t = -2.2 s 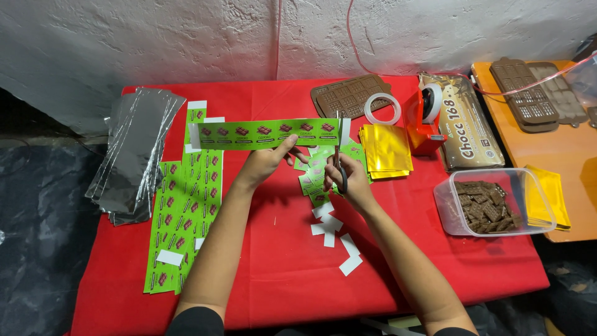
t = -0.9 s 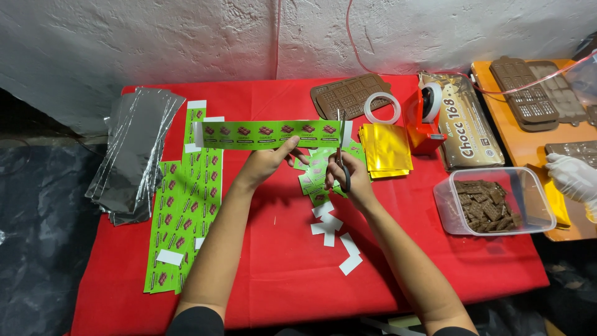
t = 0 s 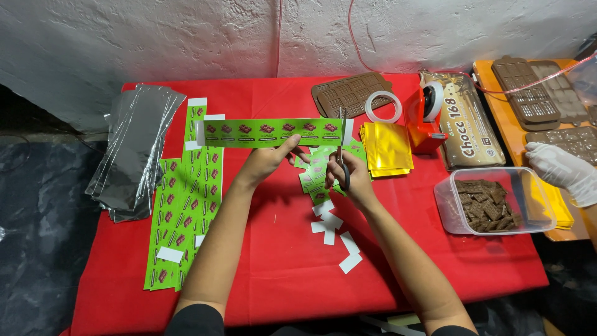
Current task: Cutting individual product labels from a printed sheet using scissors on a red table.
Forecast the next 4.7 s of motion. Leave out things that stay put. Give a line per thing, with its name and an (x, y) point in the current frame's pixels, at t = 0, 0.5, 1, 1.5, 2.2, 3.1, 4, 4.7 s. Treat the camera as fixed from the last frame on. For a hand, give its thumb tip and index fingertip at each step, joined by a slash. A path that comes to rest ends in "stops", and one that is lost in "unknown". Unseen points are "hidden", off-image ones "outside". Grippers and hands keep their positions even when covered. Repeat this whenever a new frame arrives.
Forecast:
black-handled scissors: (340, 152) (341, 152) (340, 152) (342, 151) (389, 132) (359, 144) (376, 138) (334, 161)
green printed label strip: (272, 133) (273, 133) (273, 133) (272, 132) (303, 122) (304, 192) (298, 142) (265, 135)
left hand: (296, 138)/(301, 158) (298, 138)/(302, 160) (299, 139)/(303, 160) (297, 138)/(303, 159) (257, 115)/(254, 109) (323, 173)/(323, 174) (316, 144)/(323, 151) (305, 128)/(316, 155)
right hand: (328, 161)/(328, 166) (327, 162)/(328, 166) (326, 162)/(328, 166) (328, 161)/(332, 163) (367, 136)/(372, 139) (345, 161)/(343, 153) (350, 149)/(356, 143) (321, 178)/(322, 166)

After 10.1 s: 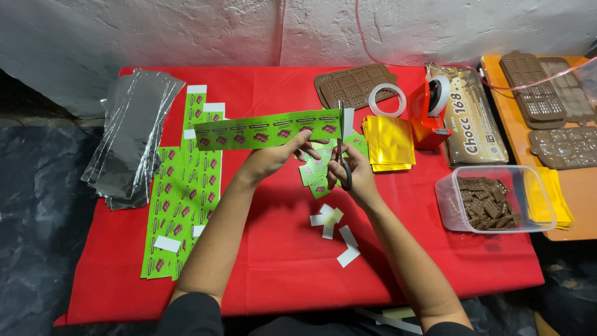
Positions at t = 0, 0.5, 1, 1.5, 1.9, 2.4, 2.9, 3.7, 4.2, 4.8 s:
black-handled scissors: (340, 149) (341, 148) (340, 148) (340, 148) (339, 148) (339, 148) (354, 119) (357, 120) (381, 108) (404, 104)
green printed label strip: (270, 130) (270, 129) (271, 129) (271, 130) (271, 130) (268, 129) (289, 123) (311, 155) (311, 145) (323, 115)
left hand: (312, 128)/(325, 150) (314, 127)/(324, 151) (315, 125)/(325, 152) (315, 130)/(321, 153) (312, 132)/(317, 153) (314, 130)/(319, 152) (311, 159)/(309, 159) (293, 166)/(316, 138) (277, 162)/(302, 142) (295, 136)/(298, 131)
right hand: (326, 162)/(330, 158) (326, 162)/(330, 158) (326, 162)/(331, 158) (325, 162)/(330, 158) (324, 162)/(329, 159) (326, 162)/(331, 158) (341, 122)/(341, 125) (350, 116)/(348, 124) (358, 123)/(365, 111) (378, 112)/(392, 107)

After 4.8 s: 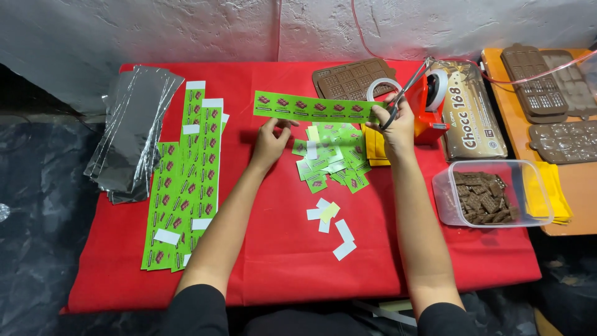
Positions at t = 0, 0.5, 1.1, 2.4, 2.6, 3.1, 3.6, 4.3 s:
black-handled scissors: (399, 97) (376, 98) (305, 139) (303, 126) (322, 122) (335, 174) (334, 175) (341, 97)
green printed label strip: (319, 109) (297, 109) (283, 108) stops
small white paper offcut with yellow backing: (312, 134) (312, 134) (305, 158) (307, 149) (310, 156) (317, 210) (317, 210) (318, 201)
left hand: (292, 131)/(295, 126) (272, 122)/(280, 123) (264, 121)/(270, 121) stops
right hand: (374, 105)/(387, 100) (358, 110)/(372, 103) (315, 158)/(310, 138) (309, 139)/(308, 126) (318, 151)/(320, 129) (331, 203)/(336, 181) (333, 205)/(336, 183) (331, 117)/(345, 99)

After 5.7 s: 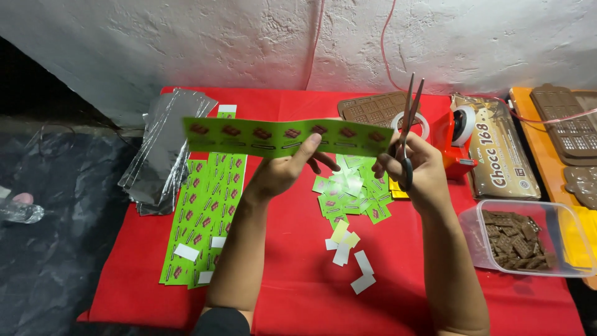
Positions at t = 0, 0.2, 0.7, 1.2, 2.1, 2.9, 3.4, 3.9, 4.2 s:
black-handled scissors: (404, 136) (380, 146) (359, 160) (363, 161) (362, 160) (361, 158) (348, 194) stops
green printed label strip: (289, 137) (265, 128) (287, 133) (286, 134) (288, 131) (285, 130) (291, 170) (294, 177) (295, 178)
left hand: (319, 139)/(334, 159) (299, 119)/(316, 142) (320, 137)/(327, 144) (319, 136)/(332, 149) (316, 135)/(329, 150) (316, 134)/(330, 151) (312, 166)/(325, 180) (323, 184)/(326, 180) (321, 188)/(322, 178)
right hand: (375, 158)/(382, 142) (357, 173)/(362, 152) (342, 184)/(341, 170) (345, 183)/(346, 171) (341, 180)/(342, 167) (342, 179)/(343, 167) (337, 210)/(337, 202) stops

